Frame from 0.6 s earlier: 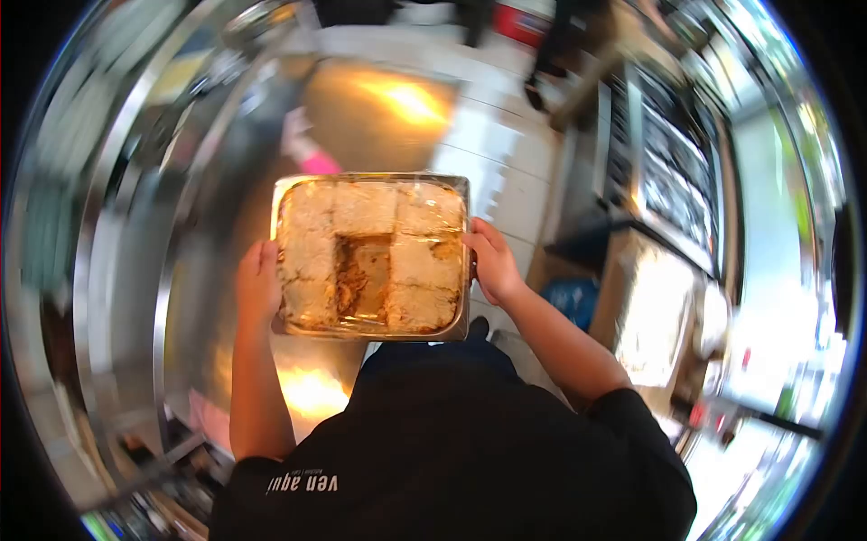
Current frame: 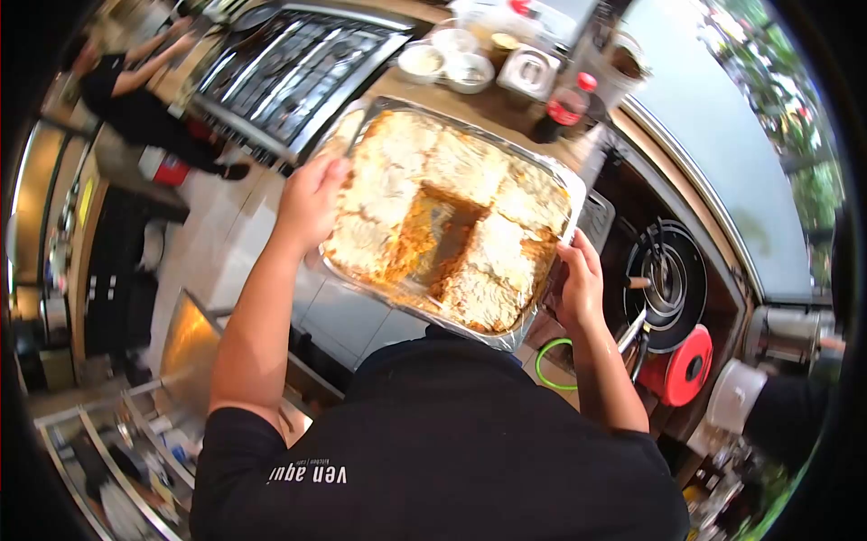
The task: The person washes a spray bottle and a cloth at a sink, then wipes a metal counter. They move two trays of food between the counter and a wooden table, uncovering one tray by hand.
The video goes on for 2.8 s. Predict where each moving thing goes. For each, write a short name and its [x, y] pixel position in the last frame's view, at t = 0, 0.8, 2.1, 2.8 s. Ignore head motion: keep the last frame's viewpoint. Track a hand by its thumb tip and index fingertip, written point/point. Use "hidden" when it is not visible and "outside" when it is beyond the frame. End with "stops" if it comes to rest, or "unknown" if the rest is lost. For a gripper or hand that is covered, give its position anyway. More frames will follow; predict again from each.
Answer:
metal tray of partly cut lasagna: [447, 223] [440, 155] [488, 118] [216, 64]
left hand: [344, 159]/[344, 170] [444, 59]/[442, 60] [264, 82]/[274, 94] [135, 268]/[135, 253]
right hand: [560, 240]/[548, 217] [438, 333]/[420, 321] [524, 256]/[534, 253] [140, 231]/[142, 215]

